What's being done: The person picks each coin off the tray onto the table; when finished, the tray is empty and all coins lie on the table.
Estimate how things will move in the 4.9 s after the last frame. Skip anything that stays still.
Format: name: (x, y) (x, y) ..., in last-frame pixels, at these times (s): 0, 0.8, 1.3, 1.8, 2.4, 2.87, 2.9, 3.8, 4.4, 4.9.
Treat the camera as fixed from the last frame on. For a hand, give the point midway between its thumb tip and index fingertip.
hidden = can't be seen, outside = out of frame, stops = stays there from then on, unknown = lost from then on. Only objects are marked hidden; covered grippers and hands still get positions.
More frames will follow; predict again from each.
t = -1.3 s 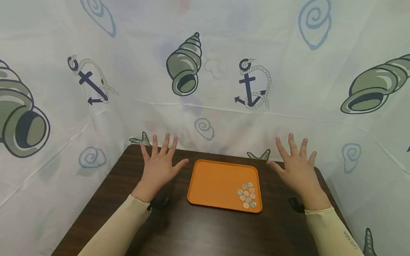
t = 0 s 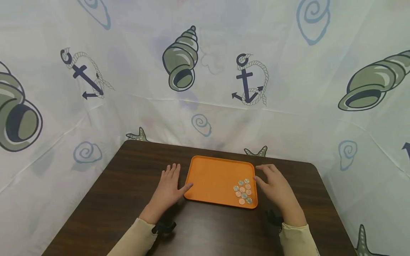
copper coin: (248, 186) (248, 186) (248, 186) (247, 185) (248, 185) (251, 181) (252, 181) (281, 179) (273, 182) (272, 181)
right hand: (249, 172) (243, 182) (243, 185) (242, 184) (243, 186) (245, 181) (247, 180) (276, 176) (269, 181) (268, 180)

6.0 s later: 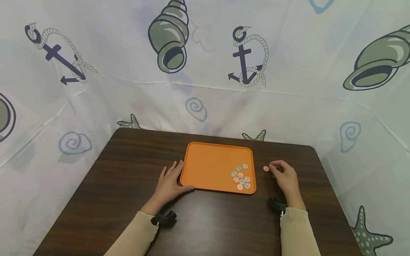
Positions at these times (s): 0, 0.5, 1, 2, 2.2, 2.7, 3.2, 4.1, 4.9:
copper coin: (247, 179) (247, 179) (247, 179) (248, 179) (247, 178) (247, 178) (247, 177) (278, 164) (274, 170)
right hand: (263, 164) (247, 169) (239, 177) (242, 180) (241, 178) (241, 179) (240, 181) (273, 165) (270, 170)

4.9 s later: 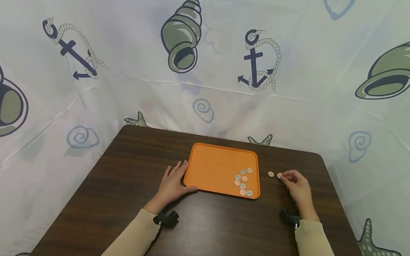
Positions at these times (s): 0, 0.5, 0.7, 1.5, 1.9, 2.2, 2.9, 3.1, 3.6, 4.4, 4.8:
silver coin: (249, 171) (249, 171) (249, 171) (249, 171) (249, 171) (249, 171) (249, 171) (249, 171) (249, 171) (251, 168) (261, 166)
right hand: (275, 175) (274, 176) (273, 176) (273, 176) (274, 173) (266, 172) (243, 171) (243, 171) (243, 173) (243, 169) (253, 167)

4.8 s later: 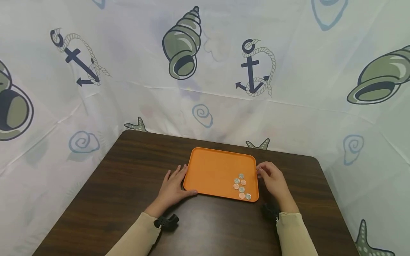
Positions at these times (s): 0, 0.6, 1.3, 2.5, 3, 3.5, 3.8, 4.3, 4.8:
silver coin: (259, 169) (289, 172) (282, 179) stops
right hand: (252, 169) (283, 173) (277, 177) (281, 175) (286, 166) (265, 171) (253, 176) (243, 185) (240, 194)

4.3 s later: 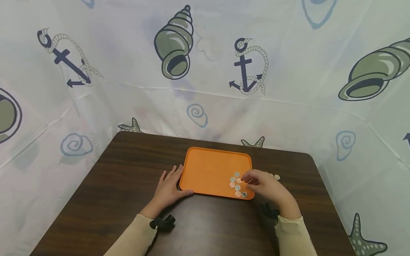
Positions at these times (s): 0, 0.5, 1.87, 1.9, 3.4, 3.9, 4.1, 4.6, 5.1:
silver coin: (244, 195) (244, 194) (245, 191) (244, 191) (292, 170) (285, 178) stops
right hand: (238, 183) (236, 192) (239, 190) (239, 190) (284, 170) (280, 177) (279, 178) (279, 178) (283, 173)

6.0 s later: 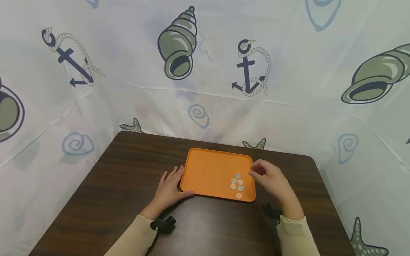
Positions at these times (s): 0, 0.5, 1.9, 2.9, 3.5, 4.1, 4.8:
copper coin: (240, 182) (240, 182) (245, 170) (294, 175) (292, 181) stops
right hand: (245, 172) (237, 181) (239, 171) (289, 174) (286, 180) (287, 180) (296, 172)

